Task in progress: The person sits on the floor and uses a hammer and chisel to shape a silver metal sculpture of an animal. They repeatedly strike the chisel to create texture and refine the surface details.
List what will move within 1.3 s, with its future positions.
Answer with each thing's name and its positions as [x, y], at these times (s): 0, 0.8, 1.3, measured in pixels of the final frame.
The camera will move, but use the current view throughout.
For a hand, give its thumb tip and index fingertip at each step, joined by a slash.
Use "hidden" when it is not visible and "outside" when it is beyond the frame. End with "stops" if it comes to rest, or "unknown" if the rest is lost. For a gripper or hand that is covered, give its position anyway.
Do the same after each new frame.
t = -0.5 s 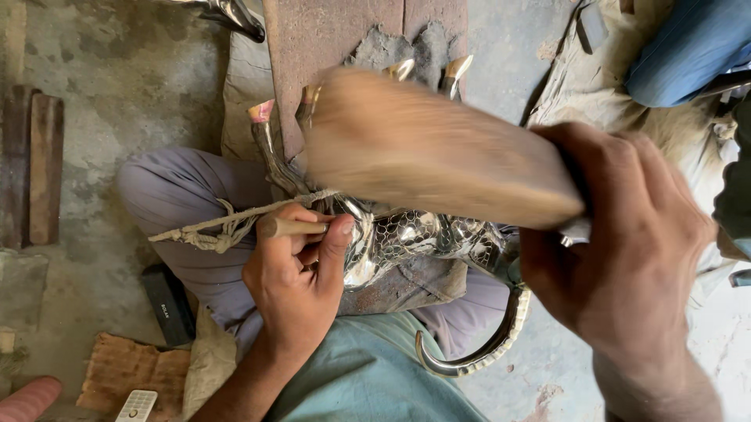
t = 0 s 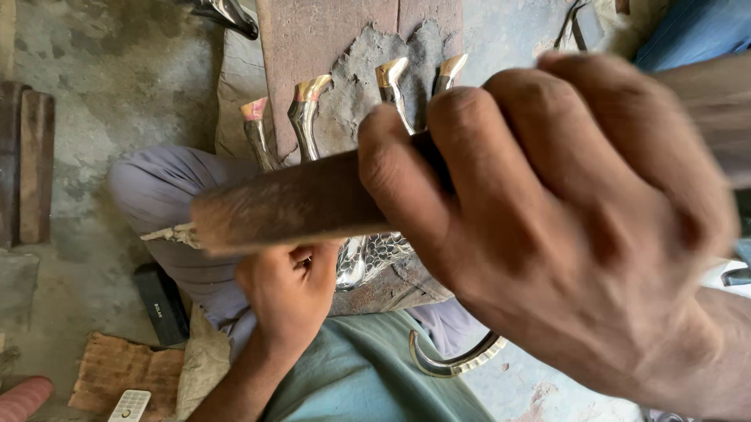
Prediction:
wooden block mallet: [434, 173] [522, 103] [530, 104]
small metal chisel: [324, 204] [376, 170] [343, 145]
left hand: [331, 235]/[315, 236] [380, 214]/[359, 190] [360, 188]/[341, 164]
right hand: [390, 126]/[379, 71] [561, 150]/[562, 108] [555, 147]/[575, 94]

